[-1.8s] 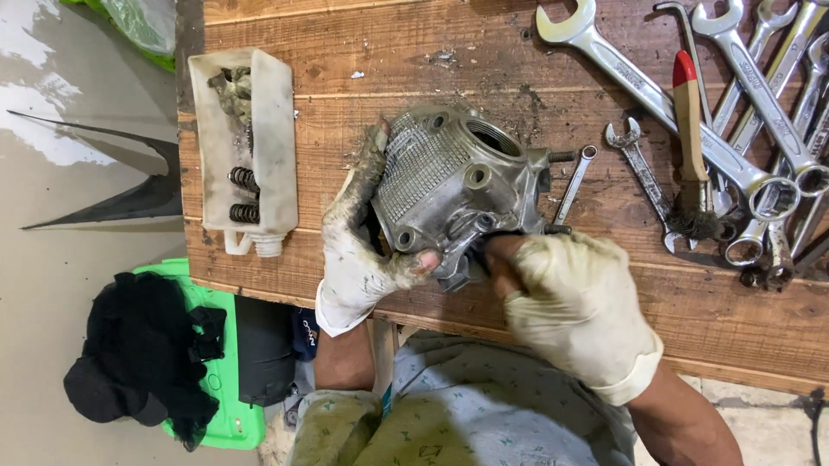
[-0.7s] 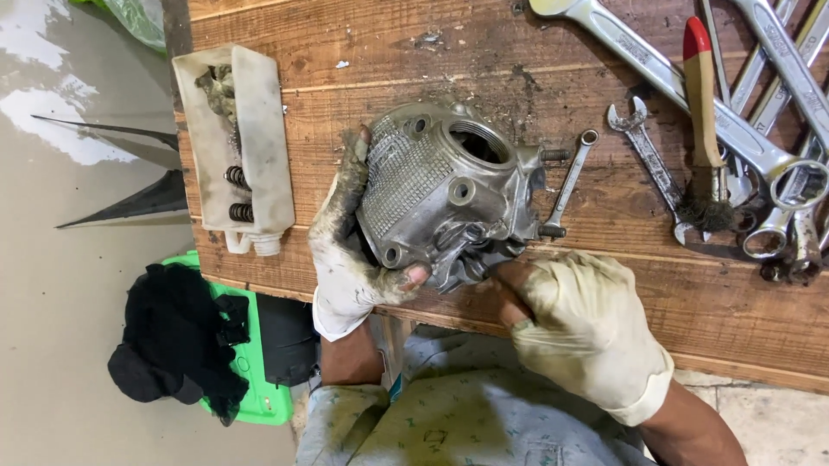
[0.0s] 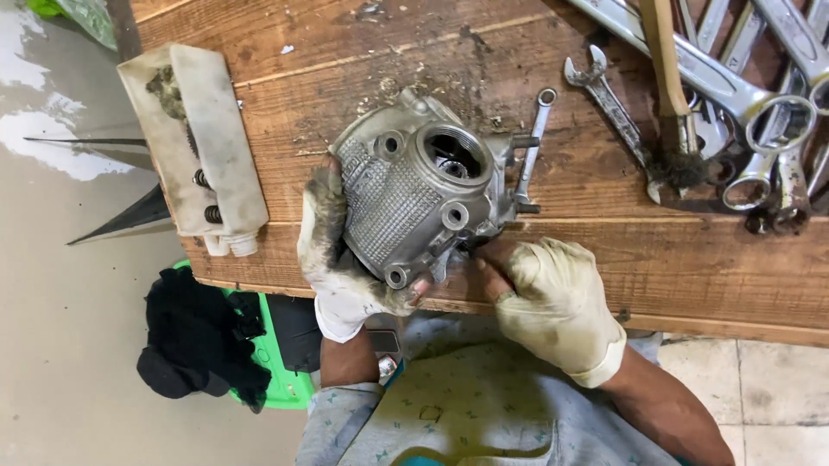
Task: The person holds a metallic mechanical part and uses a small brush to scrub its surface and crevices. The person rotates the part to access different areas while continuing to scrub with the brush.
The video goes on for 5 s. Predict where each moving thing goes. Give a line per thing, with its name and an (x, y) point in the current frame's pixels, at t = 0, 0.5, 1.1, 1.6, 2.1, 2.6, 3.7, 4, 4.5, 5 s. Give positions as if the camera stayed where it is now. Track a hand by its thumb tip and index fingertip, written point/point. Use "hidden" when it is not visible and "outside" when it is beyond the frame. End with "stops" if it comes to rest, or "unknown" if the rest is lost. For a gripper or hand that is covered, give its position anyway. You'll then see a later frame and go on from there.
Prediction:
metal engine cylinder head: (417, 185) (422, 195) (423, 193) (423, 195) (423, 194) (426, 195) (427, 196) (433, 196) (413, 175) (405, 176)
small thin cleaning brush: (474, 256) (493, 259) (494, 263) (490, 260) (490, 265) (492, 262) (491, 279) (533, 249) (513, 230) (484, 264)
left hand: (392, 234)/(363, 172) (331, 194)/(389, 166) (330, 195)/(387, 165) (328, 195)/(374, 163) (330, 191)/(409, 164) (326, 194)/(411, 169) (330, 194)/(411, 172) (334, 188)/(444, 175) (309, 247)/(283, 187) (392, 255)/(303, 132)
right hand: (487, 261)/(484, 258) (497, 258)/(506, 265) (495, 263)/(495, 256) (499, 267)/(505, 279) (493, 266)/(504, 278) (496, 262)/(516, 284) (496, 270)/(508, 270) (544, 251)/(545, 253) (540, 241)/(528, 241) (496, 272)/(492, 261)

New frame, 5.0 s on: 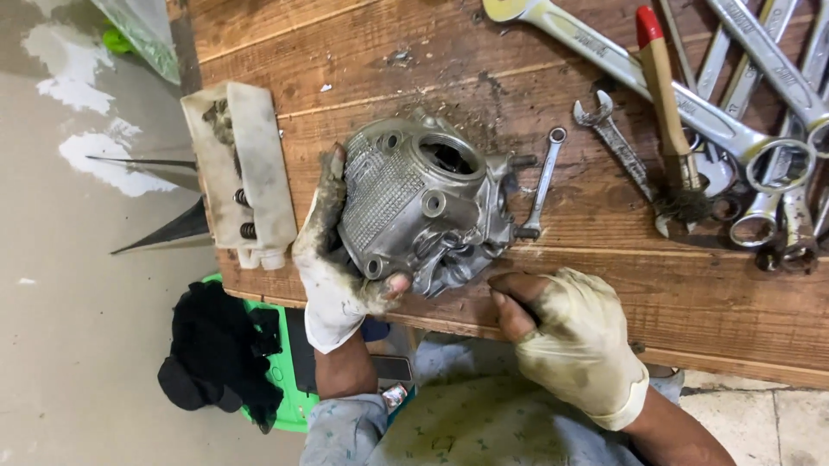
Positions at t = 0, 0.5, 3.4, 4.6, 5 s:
metal engine cylinder head: (421, 205) (424, 207) (448, 217) stops
small thin cleaning brush: (494, 290) (464, 276) (536, 278) stops
left hand: (406, 275)/(333, 162) (409, 283)/(336, 172) (461, 293)/(367, 211) stops
right hand: (504, 299)/(501, 288) (493, 306)/(481, 292) (546, 273)/(540, 283) (534, 275)/(534, 290) (535, 270)/(536, 272)

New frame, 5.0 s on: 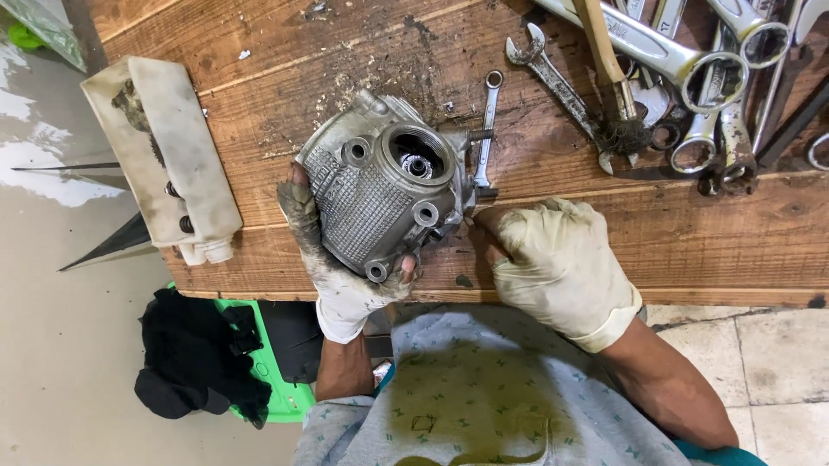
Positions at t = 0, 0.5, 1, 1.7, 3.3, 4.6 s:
left hand: (413, 259)/(297, 186) (416, 258)/(302, 180) (416, 258)/(305, 178) (416, 260)/(301, 179) (290, 172)/(346, 135) (280, 174)/(368, 150)
right hand: (487, 224)/(487, 226) (486, 228)/(479, 218) (474, 222)/(486, 231) (481, 224)/(493, 236) (475, 225)/(489, 244) (472, 227)/(495, 255)

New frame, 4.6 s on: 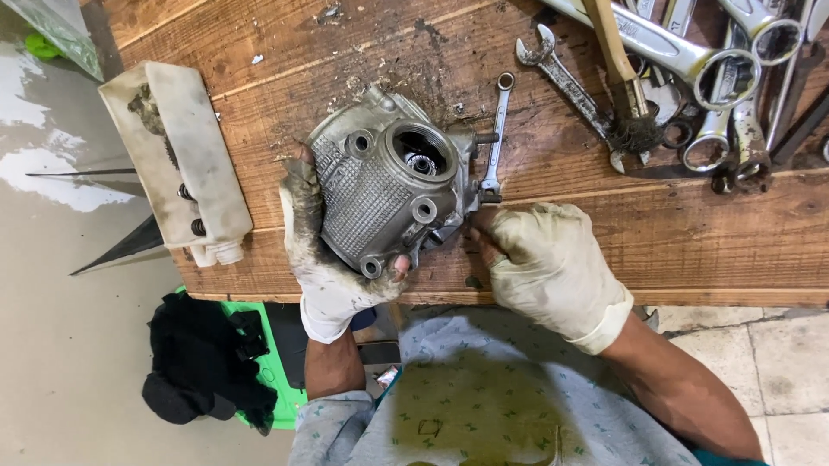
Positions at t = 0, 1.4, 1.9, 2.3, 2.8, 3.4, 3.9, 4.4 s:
left hand: (291, 176)/(377, 153) (296, 186)/(382, 163) (298, 184)/(387, 163) (299, 186)/(388, 165) (298, 188)/(383, 169) stops
right hand: (480, 227)/(503, 254) (516, 249)/(525, 263) (493, 236)/(494, 247) (489, 232)/(492, 247) (499, 234)/(510, 254) (485, 231)/(499, 242) (479, 228)/(504, 248) (489, 238)/(497, 250)

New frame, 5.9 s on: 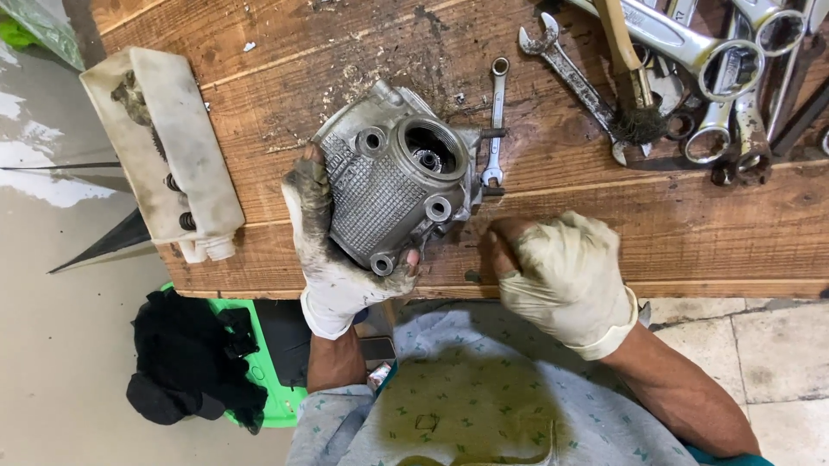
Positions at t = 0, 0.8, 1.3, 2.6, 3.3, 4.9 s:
metal engine cylinder head: (398, 176) (393, 174) (393, 175) (381, 182) (378, 176) (383, 188)
small thin cleaning brush: (494, 233) (488, 236) (485, 235) (481, 232) stops
left hand: (294, 175)/(382, 157) (288, 178)/(374, 157) (285, 178)/(377, 156) (270, 157)/(393, 155) (289, 174)/(330, 136) (285, 181)/(369, 156)
right hand: (499, 227)/(505, 242) (500, 235)/(514, 256) (504, 231)/(515, 251) (499, 256)/(496, 249) (482, 234)/(473, 228) (487, 229)/(489, 228)

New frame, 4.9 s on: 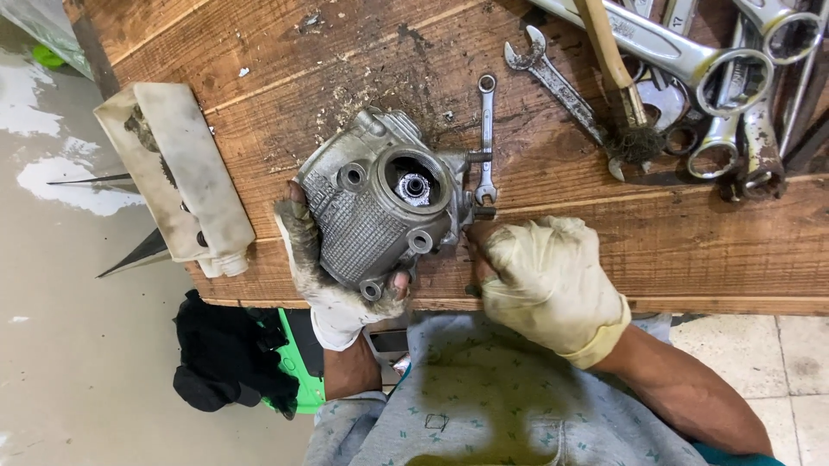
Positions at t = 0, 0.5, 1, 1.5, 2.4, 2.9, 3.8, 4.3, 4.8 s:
right hand: (484, 246)/(486, 245) (484, 247)/(494, 259) (473, 239)/(477, 242) (488, 248)/(477, 235) (483, 248)/(491, 257) (485, 247)/(487, 258) (475, 233)/(481, 246) (482, 244)/(493, 262) (498, 254)/(509, 265)

